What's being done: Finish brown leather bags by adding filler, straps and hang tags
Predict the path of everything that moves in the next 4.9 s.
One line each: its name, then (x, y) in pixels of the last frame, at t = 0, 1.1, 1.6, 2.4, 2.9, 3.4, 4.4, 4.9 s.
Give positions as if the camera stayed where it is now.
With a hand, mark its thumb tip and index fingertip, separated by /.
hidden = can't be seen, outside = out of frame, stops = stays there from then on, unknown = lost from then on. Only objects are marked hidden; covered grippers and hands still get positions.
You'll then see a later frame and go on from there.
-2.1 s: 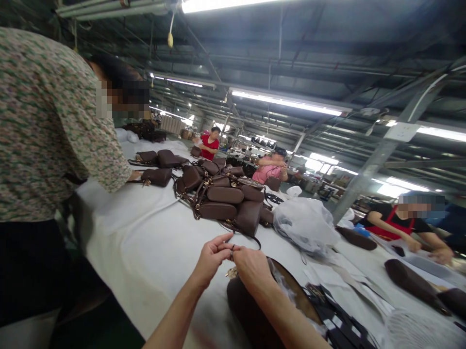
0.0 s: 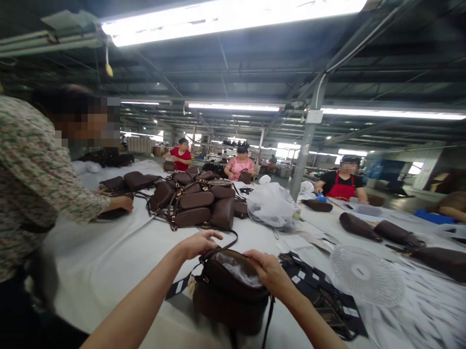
brown leather bag with strap: (230, 296) (225, 275) (228, 278) (221, 280) (212, 283) (197, 289) (208, 284) (203, 288)
left hand: (217, 250)/(222, 241) (214, 228)/(223, 215) (214, 205)/(215, 207) (223, 213)/(225, 211) (198, 199)/(204, 210) (207, 198)/(207, 215) (195, 202)/(193, 215) (218, 215)/(208, 220)
right hand: (247, 258)/(239, 260) (243, 244)/(247, 226) (328, 245)/(318, 242) (227, 221)/(225, 218) (219, 243)/(218, 250) (254, 236)/(259, 245) unknown

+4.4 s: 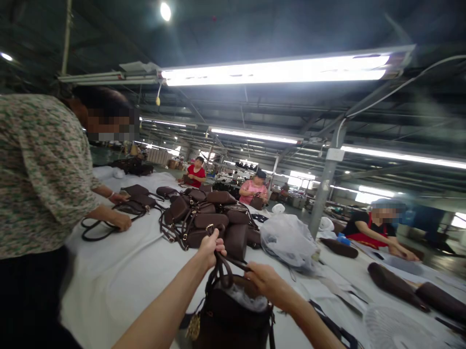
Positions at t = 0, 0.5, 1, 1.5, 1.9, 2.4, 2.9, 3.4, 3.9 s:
brown leather bag with strap: (234, 318) (231, 321) (236, 323) (239, 322) (241, 319) (240, 313) (248, 294) (245, 290) (243, 285)
bunch of black hang tags: (335, 328) (335, 328) (335, 328) (335, 328) (335, 328) (335, 328) (345, 313) (322, 316) (305, 314)
left hand: (219, 224)/(216, 237) (244, 241)/(232, 245) (252, 255)/(243, 259) (255, 282)/(251, 274) (255, 281)/(250, 277) (250, 260)/(241, 261) (254, 259)/(239, 264) (238, 253)/(232, 260) (233, 254)/(229, 258)

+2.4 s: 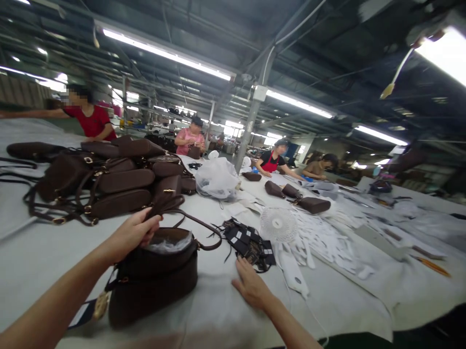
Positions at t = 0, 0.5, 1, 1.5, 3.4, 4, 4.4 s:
brown leather bag with strap: (154, 279) (164, 255) (168, 246) (168, 241) (142, 296) (166, 266) (154, 275)
bunch of black hang tags: (248, 244) (245, 243) (232, 245) stops
left hand: (166, 219)/(157, 223) (170, 217)/(156, 227) (156, 214)/(152, 223) (153, 216)/(149, 221) (153, 242)/(159, 235) (164, 254)/(171, 217) (171, 259)/(167, 224)
right hand: (236, 281)/(234, 263) (235, 229)/(240, 225) (230, 222)/(228, 228) (236, 216)/(238, 216) (157, 248)/(166, 255) (165, 235)/(166, 247) (169, 234)/(172, 230)

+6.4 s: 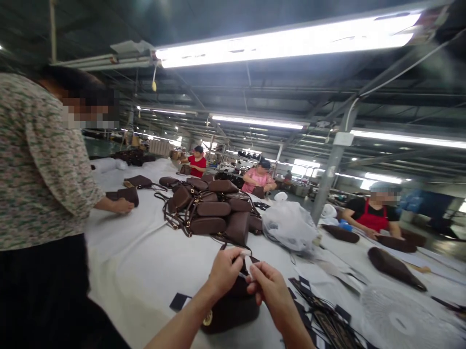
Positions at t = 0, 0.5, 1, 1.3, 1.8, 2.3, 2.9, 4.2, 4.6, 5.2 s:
brown leather bag with strap: (233, 305) (228, 302) (228, 293) (233, 300) (230, 296) (232, 291) (241, 291) (233, 292) (238, 296) (243, 297)
white paper strip: (247, 264) (245, 266) (250, 276) (249, 262) (246, 251) (242, 246) (242, 244) hidden hidden hidden
left hand: (243, 255)/(249, 262) (242, 267)/(254, 261) (241, 271)/(248, 267) (240, 265)/(245, 268) (240, 273)/(251, 264) (228, 253)/(237, 250) (236, 299)/(245, 284) (245, 307)/(240, 313) (238, 309)/(235, 297) (253, 290)/(252, 272)
right hand: (246, 262)/(246, 272) (243, 260)/(246, 268) (243, 262)/(243, 266) (249, 242)/(250, 250) (250, 228)/(247, 233) (251, 257)/(245, 258) (248, 258)/(247, 258) unknown

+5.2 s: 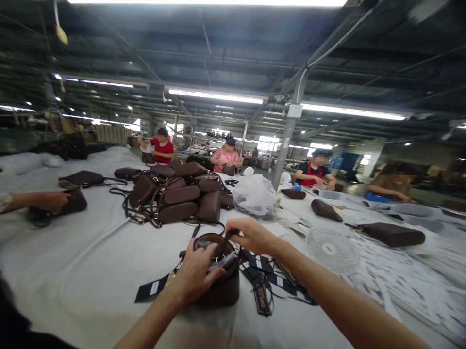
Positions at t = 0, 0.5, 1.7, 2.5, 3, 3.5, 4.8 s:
brown leather bag with strap: (213, 276) (209, 279) (214, 285) (204, 289) (199, 290) (199, 292) (235, 297)
left hand: (222, 267)/(221, 250) (191, 243)/(201, 239) (230, 270)/(230, 273) (231, 273)/(234, 274) (238, 276)/(235, 277) (224, 267)/(221, 270) (201, 263)/(210, 261)
right hand: (231, 241)/(226, 243) (223, 244)/(220, 239) (237, 268)/(238, 261) (242, 271)/(235, 276) (244, 284)/(249, 269) (221, 287)/(224, 281) (271, 285)/(272, 271)

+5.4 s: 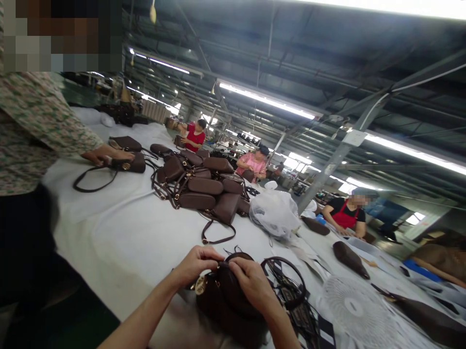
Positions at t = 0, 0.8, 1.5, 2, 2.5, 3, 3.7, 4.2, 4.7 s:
brown leather bag with strap: (232, 302) (232, 304) (239, 300) (239, 303) (230, 301) (243, 304) (248, 312) (252, 315) (253, 317)
left hand: (219, 267)/(226, 262) (222, 290)/(228, 286) (228, 280)/(236, 288) (225, 291)/(243, 296) (223, 284)/(231, 271) (226, 271)/(226, 258) (249, 292)/(256, 289) (262, 294)/(269, 299) (270, 296)/(274, 285)
right hand: (232, 262)/(229, 274) (232, 280)/(237, 293) (275, 278)/(274, 291) (258, 267)/(252, 272) (239, 263)/(234, 265) (281, 285)/(273, 271) (272, 310)/(269, 306) (271, 313)/(274, 310) (270, 310)/(273, 306)

